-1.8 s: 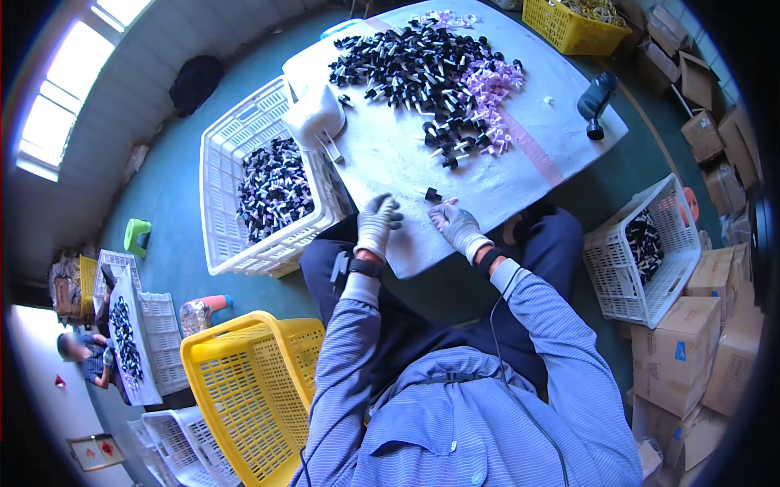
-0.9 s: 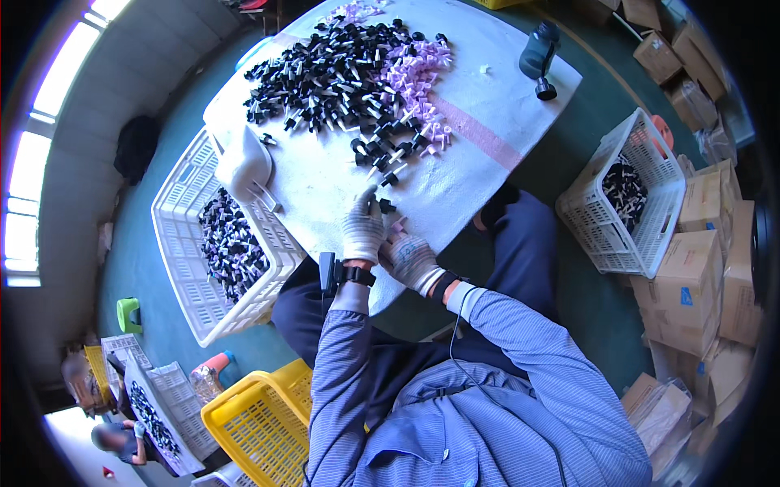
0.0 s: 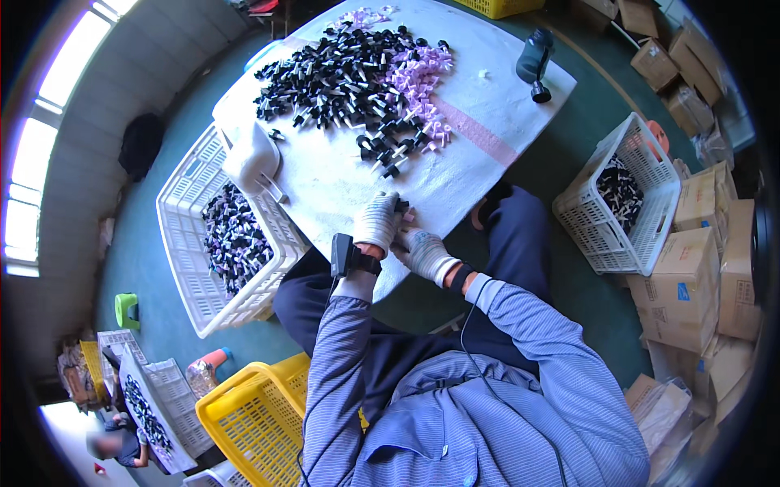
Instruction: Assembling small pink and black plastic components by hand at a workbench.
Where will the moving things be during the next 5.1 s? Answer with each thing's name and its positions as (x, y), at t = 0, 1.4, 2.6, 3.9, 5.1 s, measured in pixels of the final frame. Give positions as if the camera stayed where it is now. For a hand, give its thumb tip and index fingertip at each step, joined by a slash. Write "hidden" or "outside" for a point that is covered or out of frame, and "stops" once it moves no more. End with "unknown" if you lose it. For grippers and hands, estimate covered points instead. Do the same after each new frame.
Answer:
black plastic pump component with white stem: (401, 206) (374, 229) stops
left hand: (405, 216)/(399, 201) (385, 234)/(371, 220) stops
right hand: (394, 247)/(396, 239) (403, 225)/(406, 218) (401, 233)/(401, 225) (394, 234)/(392, 229) (390, 233)/(393, 227)

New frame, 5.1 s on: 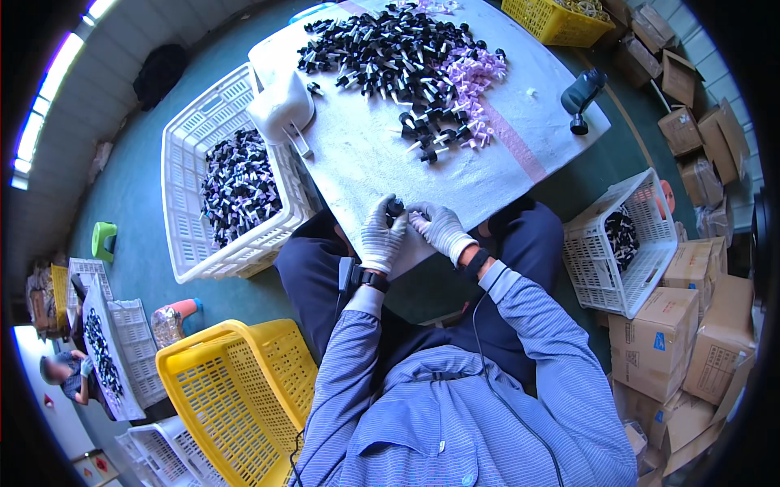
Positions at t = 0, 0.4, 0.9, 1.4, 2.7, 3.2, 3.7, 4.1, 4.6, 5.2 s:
right hand: (410, 216)/(412, 211) (413, 216)/(413, 209) (412, 218)/(412, 211) (413, 218)/(412, 210) (330, 411)/(308, 385) outside outside outside outside outside

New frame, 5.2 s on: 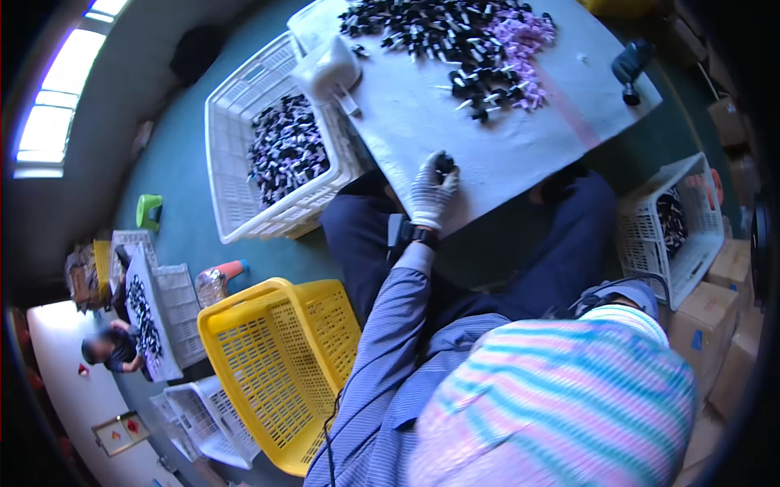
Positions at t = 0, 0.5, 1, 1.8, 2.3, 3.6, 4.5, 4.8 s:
small pink plastic nozzle: hidden (535, 345) (461, 169) (445, 151) (438, 154) hidden hidden hidden
left hand: (447, 172)/(433, 156) (457, 170)/(443, 153) (450, 171)/(436, 155) (453, 173)/(440, 156) (451, 177)/(438, 157) (452, 181)/(447, 166) (432, 173)/(445, 161) (431, 172)/(437, 159)
right hand: outside (482, 332)/(444, 299) (463, 169)/(457, 162) (445, 145)/(443, 136) (439, 155)/(439, 146) (405, 162)/(407, 149) (398, 161)/(411, 165) (398, 150)/(404, 152)

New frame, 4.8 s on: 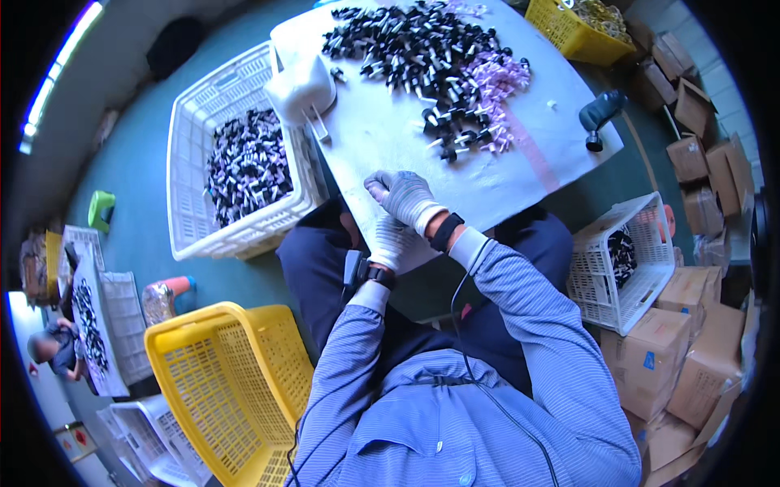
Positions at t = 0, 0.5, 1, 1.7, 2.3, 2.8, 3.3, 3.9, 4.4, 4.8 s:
black plastic pump component with white stem: (450, 155) (450, 155) (452, 156) (453, 169) (437, 189) (440, 192) (441, 193) (435, 196) hidden hidden
small pink plastic nozzle: hidden hidden hidden (470, 168) (456, 176) (450, 180) (451, 183) hidden hidden hidden
left hand: (398, 205)/(406, 193) (284, 132)/(285, 131) (449, 168)/(449, 153) (436, 178)/(442, 160) (446, 196)/(442, 179) (446, 201)/(442, 184) (448, 202)/(443, 187) (444, 208)/(445, 191) (445, 222)/(448, 200) (457, 228)/(455, 204)
right hand: (372, 182)/(377, 183) (466, 179)/(465, 176) (478, 149)/(482, 143) (467, 173)/(472, 169) (459, 175)/(456, 173) (454, 178)/(451, 172) (456, 179)/(453, 176) (441, 186)/(443, 181) (408, 185)/(418, 173) (411, 185)/(417, 180)

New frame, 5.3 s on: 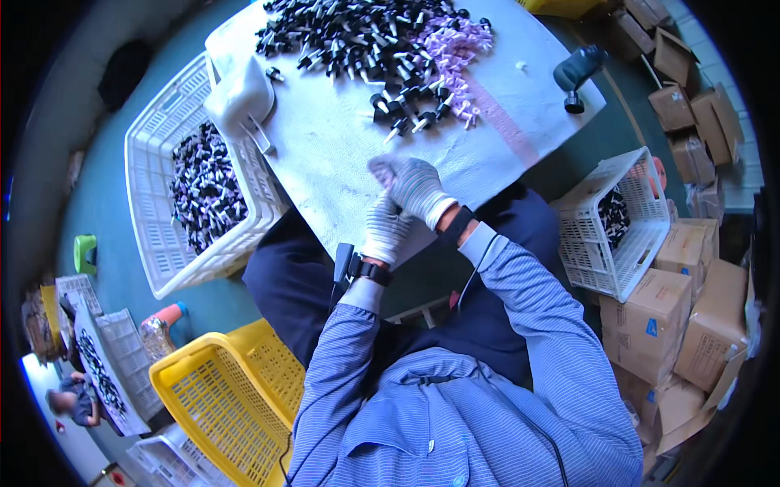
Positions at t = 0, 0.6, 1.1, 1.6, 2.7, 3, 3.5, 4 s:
black plastic pump component with white stem: (425, 121) (425, 121) (434, 118) (445, 130) (411, 179) (415, 180) (413, 183) hidden
small pink plastic nozzle: hidden hidden hidden (451, 138) (420, 168) (422, 166) (419, 173) hidden
left hand: (416, 207)/(413, 189) (219, 161)/(229, 155) (432, 128)/(422, 112) (446, 140)/(425, 128) (418, 184)/(410, 169) (424, 186)/(417, 172) (427, 189)/(416, 172) (417, 196)/(415, 175)
right hand: (370, 177)/(375, 176) (453, 136)/(453, 134) (462, 123)/(462, 117) (458, 139)/(457, 138) (428, 173)/(421, 159) (431, 173)/(423, 156) (431, 184)/(419, 162) (367, 183)/(372, 177)

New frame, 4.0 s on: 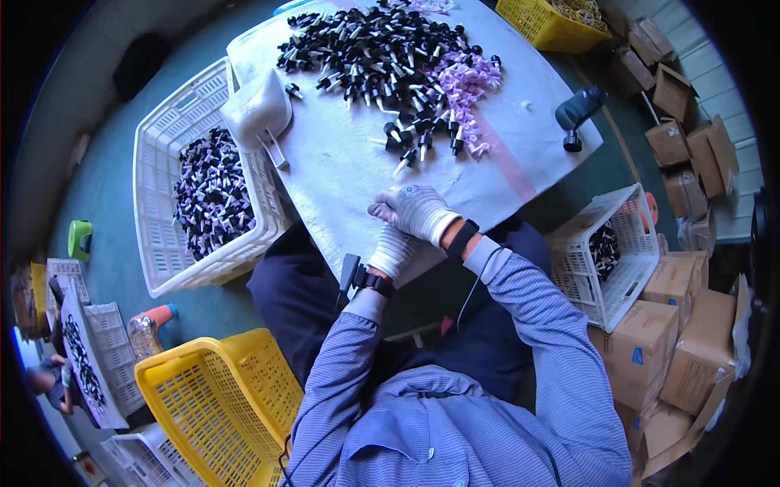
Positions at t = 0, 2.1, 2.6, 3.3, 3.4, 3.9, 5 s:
left hand: (421, 223)/(420, 204) (424, 224)/(420, 211) (434, 223)/(427, 209) (428, 221)/(422, 204) (424, 218)/(418, 203) (417, 209)/(405, 207) (410, 162)/(400, 154)
right hand: (377, 207)/(381, 201) (389, 180)/(387, 188) (385, 180)/(399, 193) (381, 180)/(394, 191) (386, 165)/(389, 188) (430, 191)/(425, 192) (440, 198)/(436, 201)

